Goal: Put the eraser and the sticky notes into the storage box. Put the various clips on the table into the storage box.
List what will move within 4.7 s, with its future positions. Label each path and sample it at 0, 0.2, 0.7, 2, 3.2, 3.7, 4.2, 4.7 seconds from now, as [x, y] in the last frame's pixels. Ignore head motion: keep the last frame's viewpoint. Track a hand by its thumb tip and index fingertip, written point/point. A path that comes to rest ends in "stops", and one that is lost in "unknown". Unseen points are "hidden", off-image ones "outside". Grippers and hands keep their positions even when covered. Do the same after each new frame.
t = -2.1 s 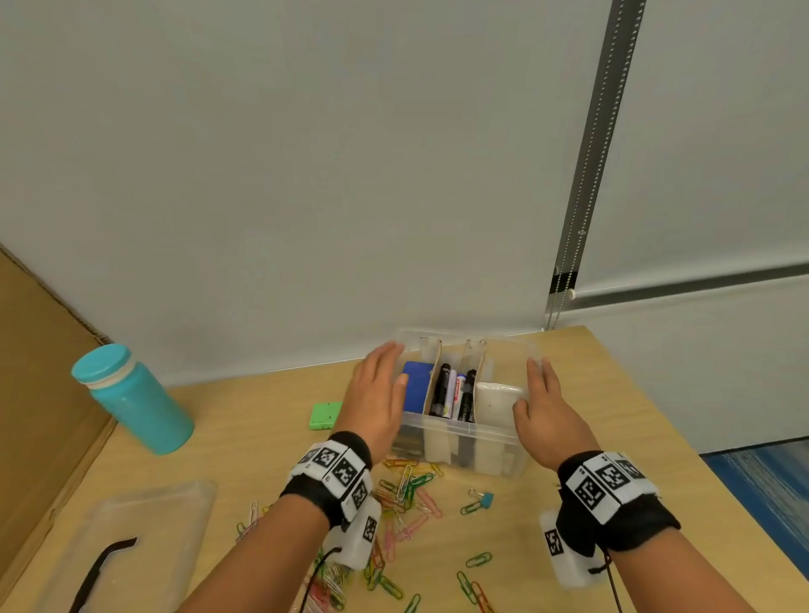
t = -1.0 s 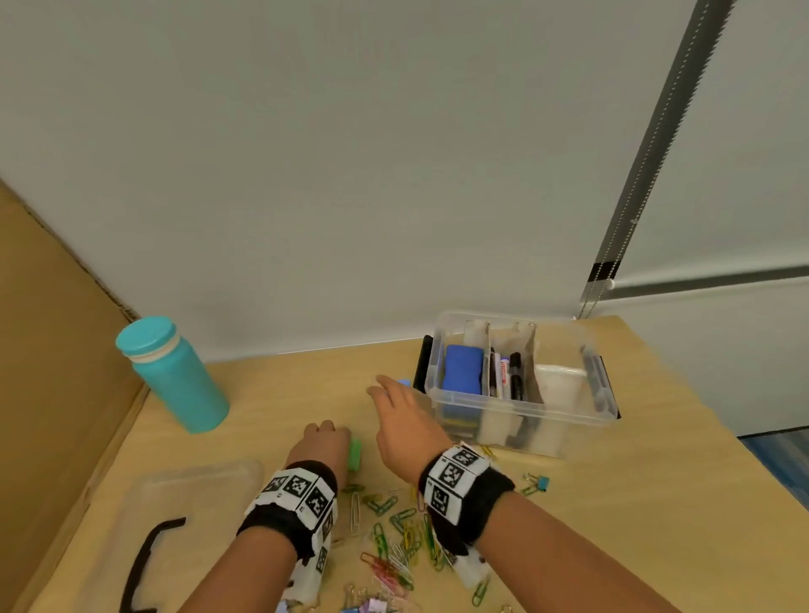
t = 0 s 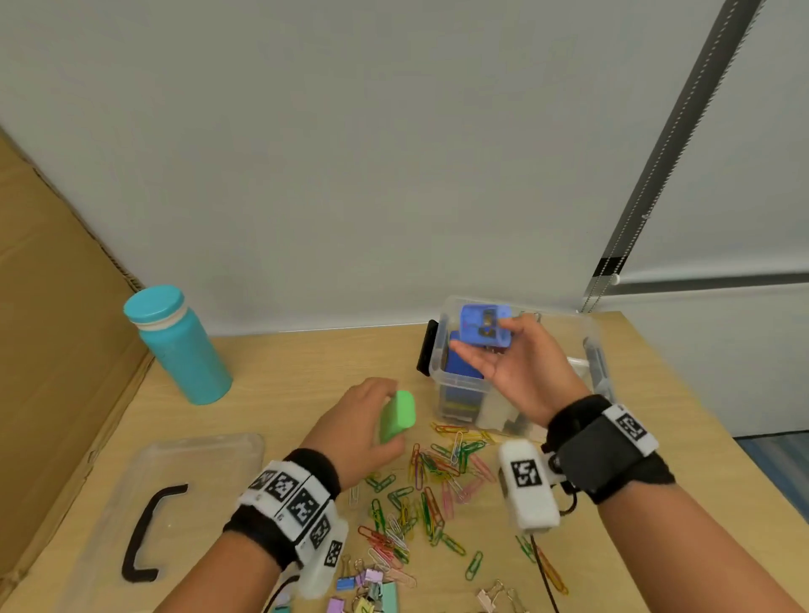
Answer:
green eraser block: [398, 415] [443, 415] [446, 403] [462, 332] [468, 337] stops
blue eraser block: [485, 325] [491, 314] [461, 360] stops
small lilac binder clip: [373, 576] [373, 576] [373, 576] [373, 576] [373, 576] [371, 572] [350, 544] [361, 548]
small pale yellow binder clip: hidden hidden hidden hidden outside outside [455, 607] [454, 605]
left hand: [412, 432]/[405, 383] [448, 433]/[457, 381] [448, 420]/[459, 372] [448, 359]/[446, 323] [394, 530]/[399, 510] [381, 593]/[391, 549] [365, 563]/[369, 546] outside/[389, 576]
right hand: [492, 321]/[477, 309] [483, 315]/[483, 314] [460, 358]/[463, 345] [471, 317]/[471, 300] [519, 533]/[507, 526] [479, 599]/[463, 595] [478, 576]/[464, 567] outside

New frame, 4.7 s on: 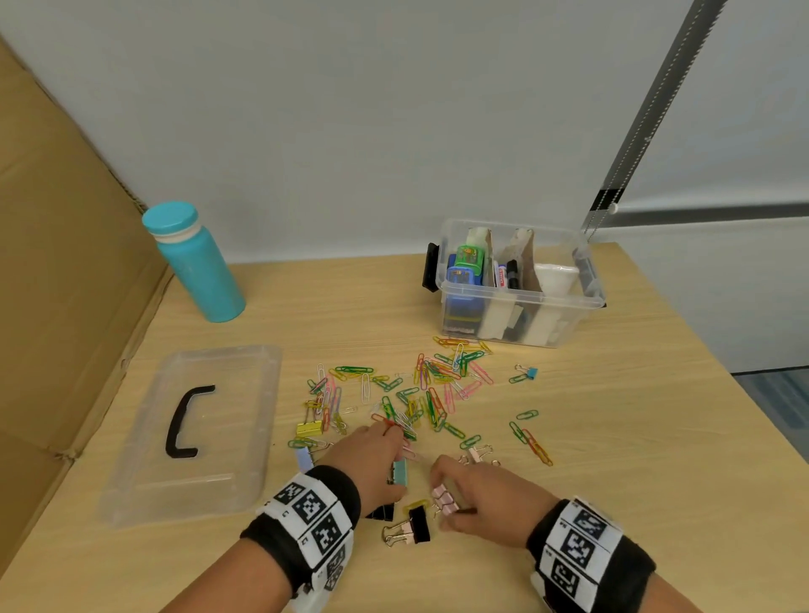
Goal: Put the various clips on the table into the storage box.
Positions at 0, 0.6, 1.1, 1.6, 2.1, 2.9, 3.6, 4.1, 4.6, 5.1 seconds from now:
mint green binder clip: [399, 473] [408, 426] [436, 418] [569, 238] hidden hidden hidden hidden hidden hidden
pink binder clip: [444, 499] [554, 320] hidden hidden hidden hidden hidden hidden hidden hidden
small lilac binder clip: [376, 423] [387, 428] [416, 420] hidden hidden hidden hidden hidden hidden hidden
small dark blue binder clip: [357, 456] [357, 456] [357, 456] [357, 456] [357, 456] [357, 456] [357, 456] [357, 456] [350, 435] [330, 399]
left hand: [407, 485]/[399, 452] [413, 431]/[403, 422] [443, 429]/[435, 416] [575, 247]/[560, 227] [557, 261]/[569, 228] [466, 476]/[452, 449] [350, 412]/[355, 426] [358, 455]/[353, 435] [354, 430]/[348, 427] [331, 398]/[333, 399]
right hand: [439, 524]/[433, 485] [559, 310]/[558, 329] [578, 249]/[573, 250] [586, 288]/[586, 260] [588, 286]/[580, 266] [489, 494]/[486, 463] [499, 447]/[501, 443] [472, 448]/[483, 451] [403, 414]/[400, 430] [373, 437]/[369, 427]

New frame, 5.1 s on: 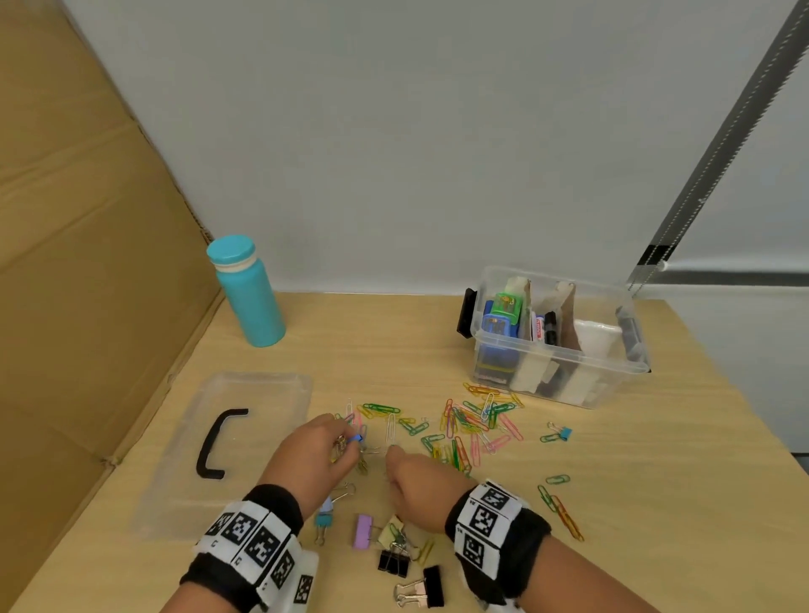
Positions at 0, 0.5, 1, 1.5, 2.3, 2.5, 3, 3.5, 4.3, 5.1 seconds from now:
small dark blue binder clip: [356, 439] [433, 417] [505, 416] hidden hidden hidden hidden hidden hidden hidden
large black binder clip: [432, 586] [432, 586] [432, 586] [432, 586] [432, 586] [432, 586] [448, 562] [468, 515] [478, 507] hidden
pale yellow binder clip: [391, 532] [391, 532] [391, 532] [391, 532] [391, 532] [391, 532] [391, 532] [391, 532] [386, 471] [458, 445]
left hand: [357, 437]/[359, 438] [432, 417]/[434, 416] [508, 417]/[508, 417] [599, 307]/[585, 304] [400, 454]/[408, 437] [384, 528]/[394, 491] [375, 530]/[382, 499] [374, 503]/[380, 500] [391, 481]/[397, 448] [470, 457]/[469, 427]
right hand: [394, 483]/[392, 471] [594, 305]/[599, 312] [611, 326]/[610, 308] [618, 348]/[629, 327] [580, 378]/[588, 343] [454, 506]/[453, 492] [431, 582]/[417, 542] [467, 515]/[456, 506] [453, 511]/[459, 510] [620, 320]/[620, 299]

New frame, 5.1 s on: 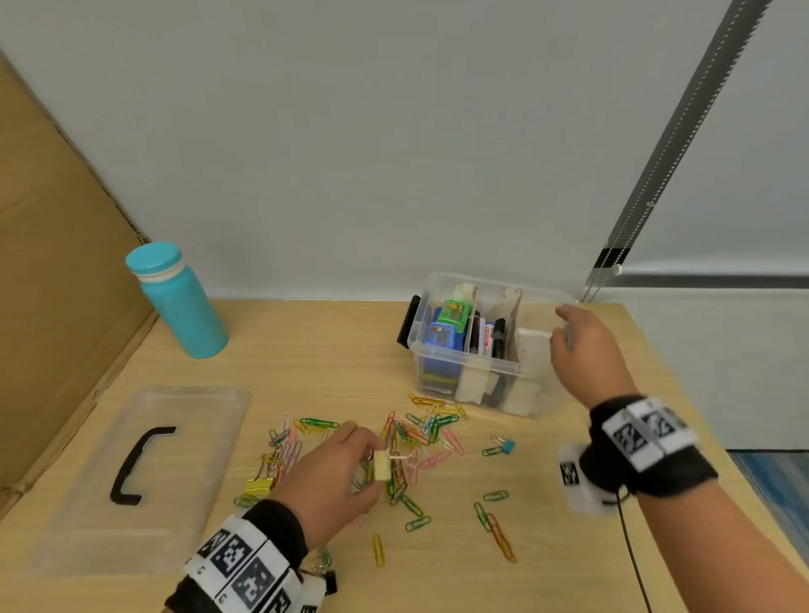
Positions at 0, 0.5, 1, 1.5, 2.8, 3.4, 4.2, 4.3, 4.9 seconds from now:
medium black binder clip: [329, 583] [329, 583] [329, 583] [329, 583] [415, 477] [403, 462] [415, 438] [421, 436] hidden
small turquoise binder clip: [245, 548] [245, 548] [245, 548] [245, 548] [226, 565] [238, 552] [361, 460] [362, 462] hidden
left hand: [390, 480]/[394, 446] [532, 320]/[528, 297] [531, 332]/[539, 298] [283, 497]/[273, 464] [226, 536]/[238, 524] [258, 543]/[262, 537] [402, 452]/[396, 461] [402, 450]/[400, 465] [295, 467]/[310, 472]
right hand: [557, 330]/[560, 308] [556, 364]/[579, 343] [560, 364]/[578, 343] [556, 370]/[579, 340] [410, 456]/[388, 470] [399, 452]/[382, 453] [408, 421]/[393, 418] [414, 419]/[401, 414] [473, 429]/[452, 431]

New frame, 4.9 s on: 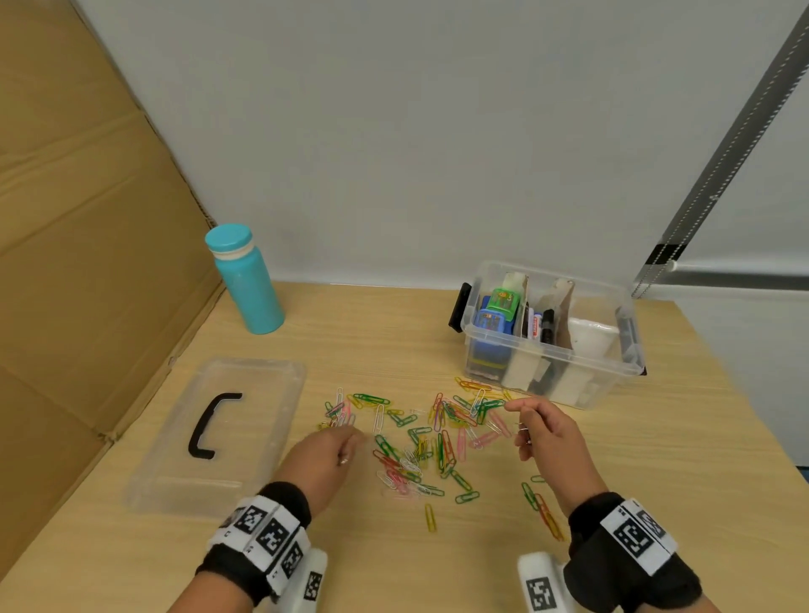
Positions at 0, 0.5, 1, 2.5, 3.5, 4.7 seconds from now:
clear plastic storage box: [549, 335] [549, 335] [549, 335] [546, 333] [492, 330] [480, 328]
bright yellow binder clip: [322, 450] [325, 449] [330, 440] [587, 306] hidden hidden
left hand: [354, 435]/[366, 441] [326, 454]/[327, 440] [324, 446]/[326, 438] [567, 305]/[577, 293] [383, 368]/[396, 349] [354, 432]/[364, 387]
right hand: [526, 411]/[505, 411] [561, 437]/[549, 420] [548, 437]/[559, 435] [620, 348]/[632, 315] [560, 340]/[575, 314] [453, 420]/[457, 390]

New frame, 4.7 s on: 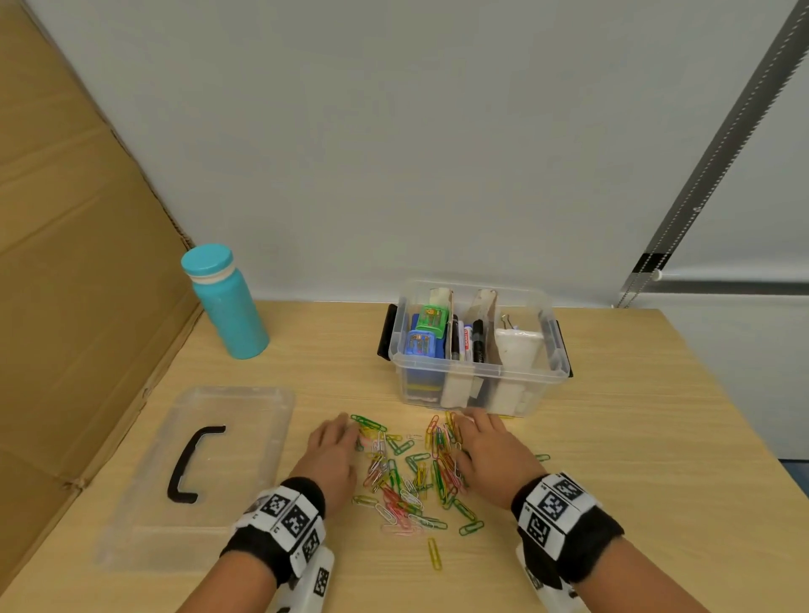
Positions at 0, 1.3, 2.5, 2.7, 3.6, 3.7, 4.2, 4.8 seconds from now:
pile of colored paper clips: [410, 474] [411, 476] [433, 476] [425, 464] [434, 470] stops
bunch of green and pink paper clips: hidden hidden hidden hidden [493, 459] [510, 435] [525, 331] hidden
bunch of reddish paper clips: hidden hidden hidden hidden [389, 455] [390, 451] [390, 456] [426, 423]
left hand: [348, 462]/[356, 412] [330, 508]/[338, 467] [410, 520]/[400, 441] [421, 504]/[414, 444] [406, 452]/[410, 438] [407, 450]/[409, 437] [409, 457]/[410, 446] [450, 429]/[453, 417]
right hand: [452, 445]/[454, 411] [456, 459]/[444, 437] [454, 559]/[477, 465] [421, 517]/[446, 453] [490, 466]/[469, 456] [499, 446]/[482, 435] [529, 337]/[520, 333] [563, 370]/[558, 347]

